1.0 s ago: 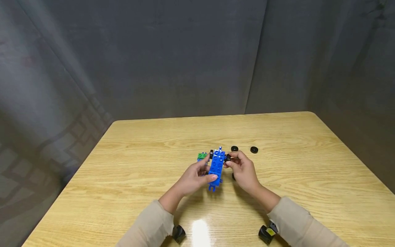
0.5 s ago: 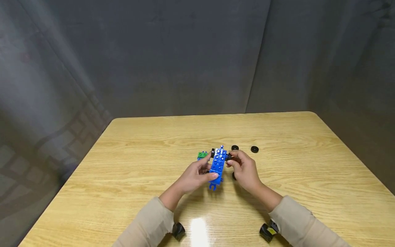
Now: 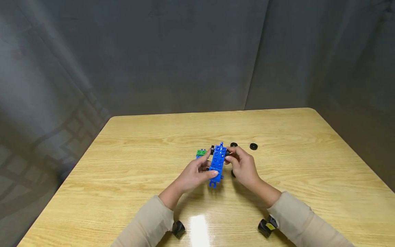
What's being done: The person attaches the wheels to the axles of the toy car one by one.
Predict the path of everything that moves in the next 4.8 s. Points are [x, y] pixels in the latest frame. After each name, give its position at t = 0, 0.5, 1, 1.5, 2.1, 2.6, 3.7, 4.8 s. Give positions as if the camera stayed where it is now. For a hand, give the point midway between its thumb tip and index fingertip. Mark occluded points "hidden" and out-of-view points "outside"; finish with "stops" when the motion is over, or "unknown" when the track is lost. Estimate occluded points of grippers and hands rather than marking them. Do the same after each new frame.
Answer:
dark blue toy car: [217, 165] [218, 165] [218, 166] [213, 164] [207, 160] stops
black toy wheel: [228, 153] [227, 152] [226, 153] [221, 151] [214, 148] [210, 146] [208, 146] [211, 145]
black toy wheel: [233, 174] [233, 174] [233, 174] [233, 174] [233, 174] [235, 173] [232, 168] [222, 167]
left hand: [217, 161] [217, 160] [215, 160] [210, 159] [203, 158] stops
right hand: [228, 155] [229, 154] [227, 154] [232, 157] [239, 167] [235, 175] [233, 170] [222, 169]

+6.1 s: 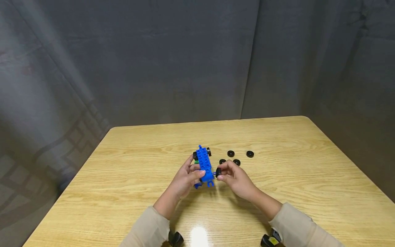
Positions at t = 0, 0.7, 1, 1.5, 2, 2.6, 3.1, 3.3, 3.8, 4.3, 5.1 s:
dark blue toy car: [205, 165] [205, 167] [207, 166] [209, 166] [209, 166] [207, 171] [209, 179] [209, 180] [207, 177] [203, 171] [186, 167]
black toy wheel: [209, 152] [209, 153] [211, 151] [213, 152] [215, 153] [218, 162] [222, 172] [222, 174] [220, 178] [215, 176] [193, 174]
black toy wheel: [218, 172] [218, 173] [219, 172] [218, 173] [217, 175] [212, 183] [210, 192] [208, 194] [201, 189] [195, 182] [173, 171]
left hand: [200, 164] [202, 164] [205, 163] [205, 164] [204, 164] [205, 168] [208, 174] [208, 176] [202, 177] [195, 173] [176, 160]
right hand: [220, 175] [220, 176] [220, 175] [219, 175] [218, 177] [226, 164] [223, 168] [222, 171] [222, 173] [220, 173] [203, 172]

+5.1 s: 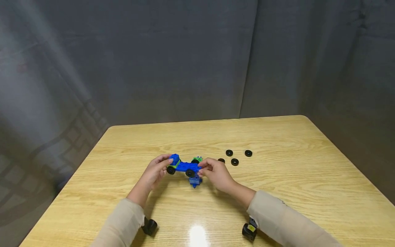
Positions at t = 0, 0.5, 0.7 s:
dark blue toy car: [183, 166] [171, 164] [167, 165]
black toy wheel: [190, 173] [174, 172] [170, 173]
black toy wheel: [171, 170] [161, 166] [158, 167]
left hand: [174, 159] [167, 157] [164, 157]
right hand: [200, 171] [184, 172] [179, 174]

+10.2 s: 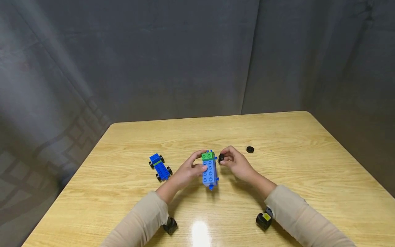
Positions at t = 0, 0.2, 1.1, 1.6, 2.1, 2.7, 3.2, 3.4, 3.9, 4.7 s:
right hand: [223, 159] [222, 159] [223, 160] [222, 161] [220, 159] [220, 154] [219, 155] [218, 156] [221, 156] [241, 148]

